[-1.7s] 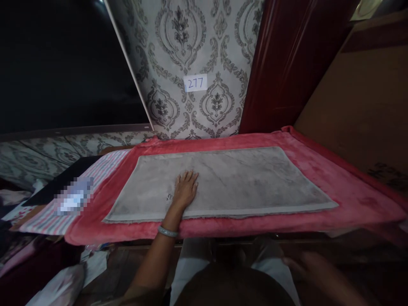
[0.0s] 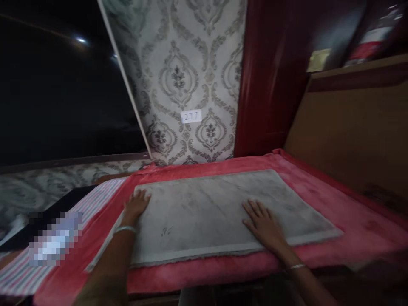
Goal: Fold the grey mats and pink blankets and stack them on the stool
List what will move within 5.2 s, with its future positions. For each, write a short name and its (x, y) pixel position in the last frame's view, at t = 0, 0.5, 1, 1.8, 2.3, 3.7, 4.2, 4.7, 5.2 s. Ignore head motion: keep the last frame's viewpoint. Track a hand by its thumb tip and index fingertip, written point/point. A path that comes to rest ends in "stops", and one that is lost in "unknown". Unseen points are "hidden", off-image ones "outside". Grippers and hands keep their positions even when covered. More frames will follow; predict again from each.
left hand: (149, 195)/(146, 190) (167, 191)/(164, 185) (166, 192)/(162, 185) (167, 191)/(164, 184) (124, 226)/(125, 214) (168, 217)/(160, 207) (218, 236)/(214, 217) (194, 242)/(188, 224) (160, 253)/(151, 237)
right hand: (245, 220)/(243, 205) (209, 195)/(206, 186) (267, 175)/(267, 169) (275, 192)/(277, 184) (285, 201)/(286, 192) (300, 219)/(305, 207) (228, 227)/(224, 210) stops

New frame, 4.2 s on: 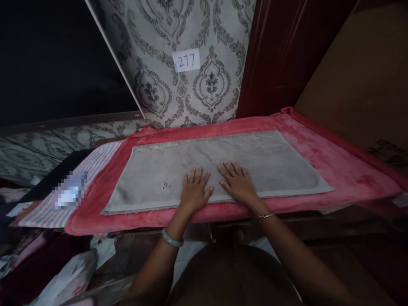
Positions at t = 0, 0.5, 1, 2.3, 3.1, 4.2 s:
left hand: (211, 188)/(209, 174) (189, 193)/(184, 180) (159, 202)/(150, 191) (217, 174)/(218, 162) (218, 175)/(218, 162) (152, 161)/(144, 157)
right hand: (221, 181)/(219, 168) (221, 182)/(219, 169) (221, 182)/(219, 170) (297, 162)/(302, 155) (306, 160)/(310, 155) (254, 168)/(254, 158)

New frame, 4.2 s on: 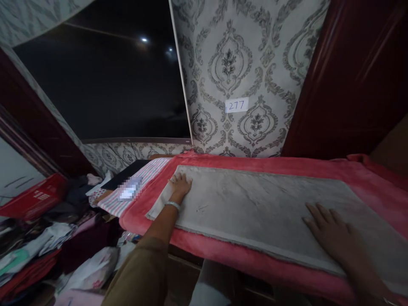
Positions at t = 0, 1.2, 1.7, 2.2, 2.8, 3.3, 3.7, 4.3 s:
grey plush mat: (258, 208) (258, 208) (274, 211) (283, 212) stops
left hand: (192, 180)/(186, 174) (168, 192)/(165, 187) unknown
right hand: (307, 219)/(307, 206) (305, 218)/(307, 205) (305, 216)/(305, 204) (305, 215)/(305, 203) (305, 214)/(304, 202) (295, 207)/(293, 196) (255, 199)/(254, 185) (265, 201)/(262, 187)

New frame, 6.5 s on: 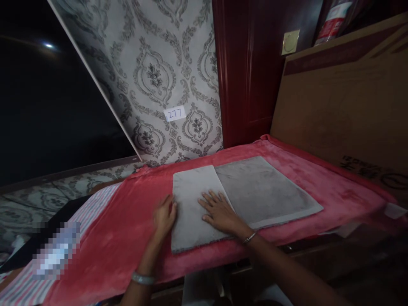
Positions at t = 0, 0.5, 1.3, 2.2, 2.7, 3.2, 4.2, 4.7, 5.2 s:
grey plush mat: (232, 200) (232, 200) (232, 200) (232, 200) (232, 200) (232, 200) (230, 196) (231, 197) (216, 201)
left hand: (178, 203)/(178, 195) (213, 182)/(215, 174) (214, 180)/(214, 170) (194, 175)/(190, 169) (202, 215)/(198, 197) (201, 213)/(198, 195) (223, 203)/(223, 188) unknown
right hand: (202, 218)/(198, 202) (204, 216)/(200, 203) (206, 215)/(201, 203) (207, 215)/(201, 204) (207, 214)/(204, 199) (245, 235)/(237, 215) (298, 188)/(293, 186) (300, 193)/(289, 192) (223, 177)/(219, 176)

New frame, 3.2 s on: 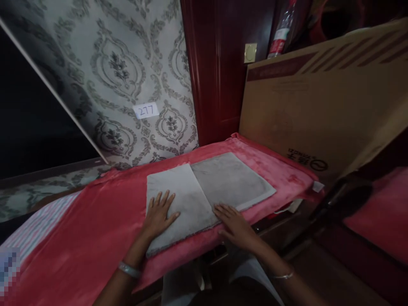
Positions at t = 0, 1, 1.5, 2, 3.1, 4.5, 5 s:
grey plush mat: (207, 194) (205, 193) (206, 193) (191, 198) (187, 200) (182, 202) (181, 203)
left hand: (177, 213)/(174, 195) (199, 199)/(199, 186) unknown
right hand: (218, 226)/(212, 209) (259, 178)/(255, 177) (260, 182)/(252, 182) (196, 174)/(194, 174) (182, 231)/(168, 217) (168, 240)/(156, 229) (170, 240)/(156, 235)

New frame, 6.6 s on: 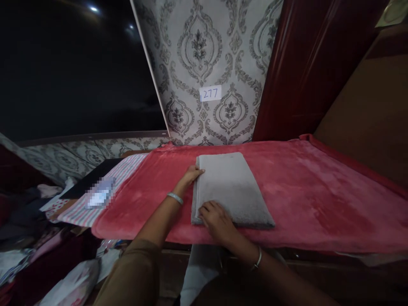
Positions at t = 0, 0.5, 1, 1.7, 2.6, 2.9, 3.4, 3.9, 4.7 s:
left hand: (206, 170)/(200, 173) (205, 174)/(198, 176) (202, 173)/(203, 160) (220, 176)/(216, 165) (227, 201)/(222, 183) (226, 202)/(222, 183) (227, 201)/(221, 183) (209, 218)/(209, 198) (209, 214)/(209, 196)
right hand: (201, 215)/(200, 216) (200, 214)/(197, 217) (200, 216)/(194, 208) (230, 194)/(228, 178) (225, 176)/(221, 167) (225, 164)/(221, 158) (225, 161)/(223, 154) (205, 177)/(198, 170) (206, 161)/(206, 154)

